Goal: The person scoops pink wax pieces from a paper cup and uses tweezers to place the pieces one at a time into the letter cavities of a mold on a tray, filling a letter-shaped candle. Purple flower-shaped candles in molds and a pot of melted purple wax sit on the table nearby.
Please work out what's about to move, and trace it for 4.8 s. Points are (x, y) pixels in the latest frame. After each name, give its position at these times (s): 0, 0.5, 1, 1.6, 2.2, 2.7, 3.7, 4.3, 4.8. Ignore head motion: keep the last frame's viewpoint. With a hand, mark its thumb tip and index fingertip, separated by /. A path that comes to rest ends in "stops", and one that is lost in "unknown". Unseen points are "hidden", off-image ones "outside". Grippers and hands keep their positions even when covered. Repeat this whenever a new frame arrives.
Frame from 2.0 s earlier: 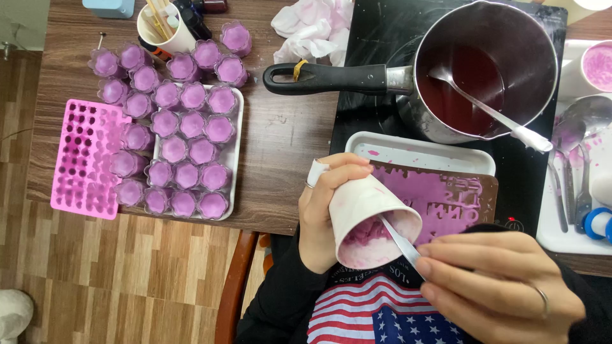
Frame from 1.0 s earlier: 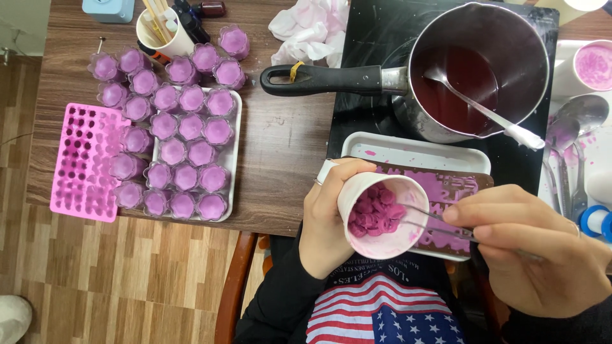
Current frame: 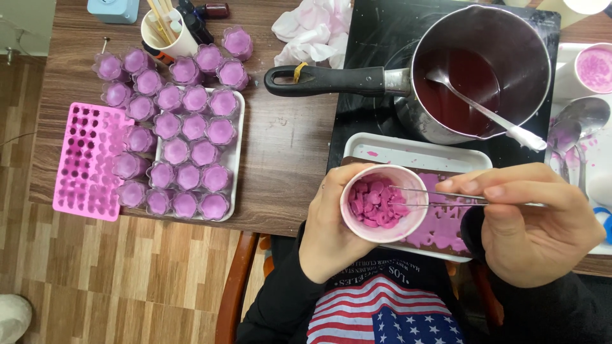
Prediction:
white paper cup of rounded pink wax pieces: (383, 204) (342, 178) (368, 178) (387, 177) (315, 159) (304, 142) (307, 121) stops
metal tweezers: (454, 199) (476, 171) (445, 174) hidden hidden (427, 152) stops
left hand: (406, 227)/(372, 168) (359, 201)/(318, 147) (379, 204)/(353, 146) (389, 204)/(371, 144) (321, 180)/(285, 134) (308, 162)/(281, 123) (306, 160)/(300, 127) (506, 220)/(531, 170) (599, 230)/outside
right hand: (496, 202)/(499, 186) (504, 181)/(519, 171) (438, 175)/(444, 168) (428, 206)/(439, 172) (354, 191)/(339, 167) (334, 184)/(317, 145) (390, 175)/(354, 148) (522, 214)/(520, 188) outside

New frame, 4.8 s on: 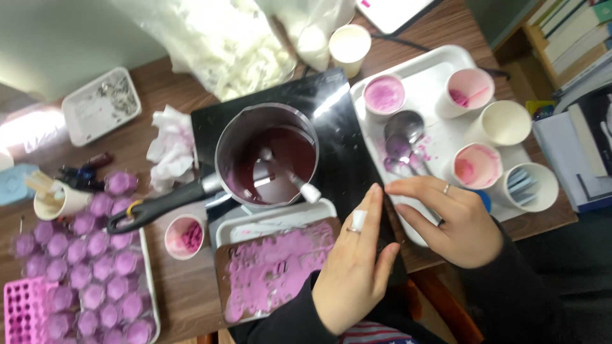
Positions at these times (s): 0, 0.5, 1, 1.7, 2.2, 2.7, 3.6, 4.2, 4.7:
white paper cup of pink wax letters: (467, 92) (467, 92) (463, 74) (349, 192) (257, 302) outside outside outside outside
left hand: (395, 249)/(374, 188) (447, 194)/(429, 140) (446, 174)/(434, 121) (366, 268)/(311, 197) (268, 340)/(209, 283) outside/(178, 332) outside outside/(191, 329) outside/(185, 335)
right hand: (400, 206)/(395, 184) (427, 124)/(440, 104) (436, 112)/(449, 99) (353, 225)/(366, 226) (288, 330)/(292, 328) outside/(260, 329) (285, 316)/(273, 302) outside (262, 320)/(254, 309)

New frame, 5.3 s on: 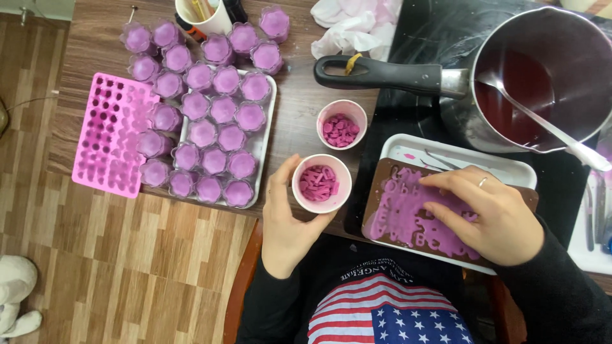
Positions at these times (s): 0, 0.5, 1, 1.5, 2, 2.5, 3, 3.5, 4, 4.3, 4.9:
brown silicone letter mold with pink wax: (445, 215) (445, 215) (445, 215) (445, 215) (445, 215) (440, 218) (439, 219) (440, 220) (432, 215) (431, 216) (436, 216)
left hand: (334, 204)/(294, 156) (335, 198)/(307, 153) (335, 198)/(305, 148) (392, 215)/(381, 179) (399, 196)/(383, 151) (399, 192)/(390, 166) (396, 178)/(386, 151) (395, 184)/(377, 157) (386, 184)/(370, 163) (381, 186)/(367, 166) (395, 192)/(382, 165)
right hand: (429, 213)/(425, 183) (426, 216)/(419, 184) (428, 219)/(421, 187) (432, 226)/(421, 192) (427, 228)/(417, 191) (433, 208)/(424, 181) (430, 209)/(418, 172) (416, 198)/(417, 177) (447, 178)/(446, 166) (458, 183)/(454, 167) (429, 181)/(427, 170)

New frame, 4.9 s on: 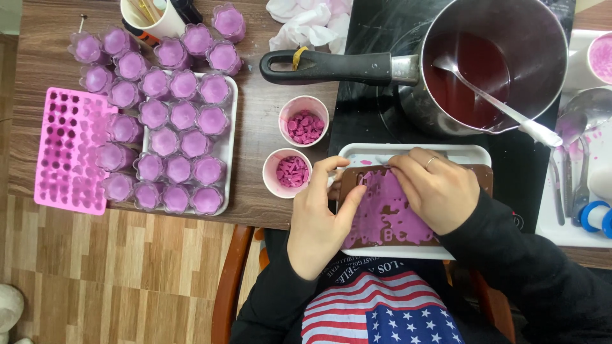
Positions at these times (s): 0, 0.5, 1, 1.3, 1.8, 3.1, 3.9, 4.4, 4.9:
left hand: (361, 188)/(345, 161) (361, 187)/(351, 156) (371, 180)/(352, 147) (374, 182)/(353, 148) (371, 180)/(349, 153) (374, 182)/(353, 158) (372, 179)/(354, 155) (370, 177)/(349, 154) (370, 176)/(349, 153)
right hand: (397, 173)/(394, 162) (414, 193)/(415, 185) (412, 204)/(407, 182) (406, 200)/(404, 180) (413, 202)/(406, 181) (414, 199)/(408, 185) (417, 197)/(406, 184) (413, 205)/(405, 187) (419, 208)/(404, 190)

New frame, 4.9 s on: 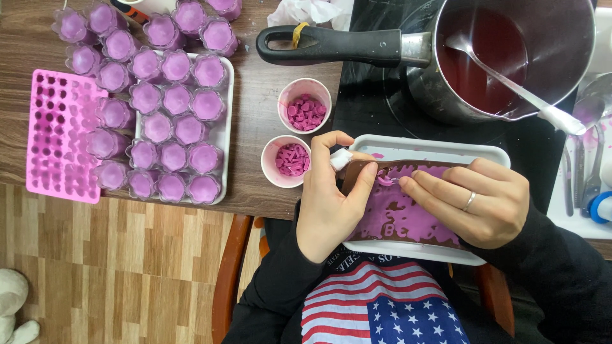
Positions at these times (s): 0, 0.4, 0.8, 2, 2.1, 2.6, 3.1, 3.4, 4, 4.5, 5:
metal tweezers: (399, 180) (399, 182) (399, 182) (423, 188) (421, 192) (423, 199) (459, 180) (455, 181) (462, 176) (459, 171) (461, 165)
small pink wax letter: (385, 180) (386, 181) (387, 181) (406, 184) (407, 189) (395, 191) (385, 187) (385, 180) (394, 186) (398, 185) (402, 185)
left hand: (371, 166)/(349, 142) (372, 165)/(350, 142) (372, 166)/(353, 144) (401, 202)/(410, 166) (404, 203)/(415, 173) (394, 201)/(397, 180) (388, 197)/(392, 177) (384, 189)/(391, 169) (387, 191)/(392, 178) (396, 201)/(398, 177) (399, 198)/(404, 176)
right hand: (421, 199)/(407, 181) (423, 199)/(406, 183) (423, 197)/(407, 182) (431, 187)/(422, 184) (431, 191)/(420, 190) (435, 203)/(415, 192) (453, 195)/(451, 168) (445, 195)/(444, 171) (455, 181)/(448, 169) (451, 175)/(445, 165) (457, 167)/(448, 161)

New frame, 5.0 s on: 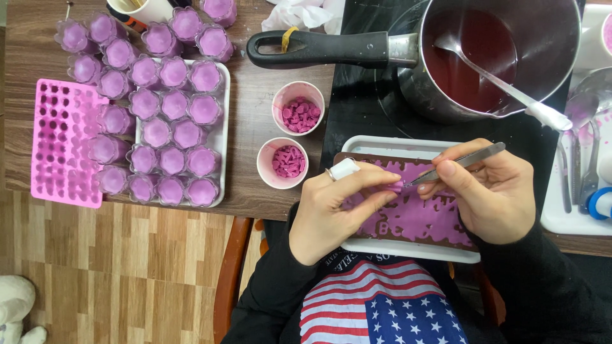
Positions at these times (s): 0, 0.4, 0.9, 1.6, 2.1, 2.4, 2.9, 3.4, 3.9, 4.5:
metal tweezers: (453, 164) (451, 167) (456, 188) (447, 170) (464, 168) (471, 170) (469, 199) (462, 204) (452, 206) (454, 187)
small pink wax letter: (394, 185) (394, 191) (392, 197) (392, 187) (390, 190) (387, 189) (391, 191) (389, 191) (386, 186) (379, 184)
left hand: (391, 199)/(395, 177) (393, 204)/(395, 182) (394, 209)/(394, 188) (394, 198)/(395, 178) (392, 202)/(386, 178) (386, 195)/(384, 179) (389, 202)/(388, 180) (387, 203)/(386, 182) (383, 198)/(385, 176) (381, 193)/(381, 177)
right hand: (448, 166)/(440, 160) (446, 171)/(437, 164) (439, 190)/(439, 179) (432, 171)/(437, 160) (458, 172)/(453, 162) (468, 172)/(461, 167) (451, 192)/(459, 179) (446, 202)/(452, 187) (449, 213)/(455, 199) (436, 188)/(446, 173)

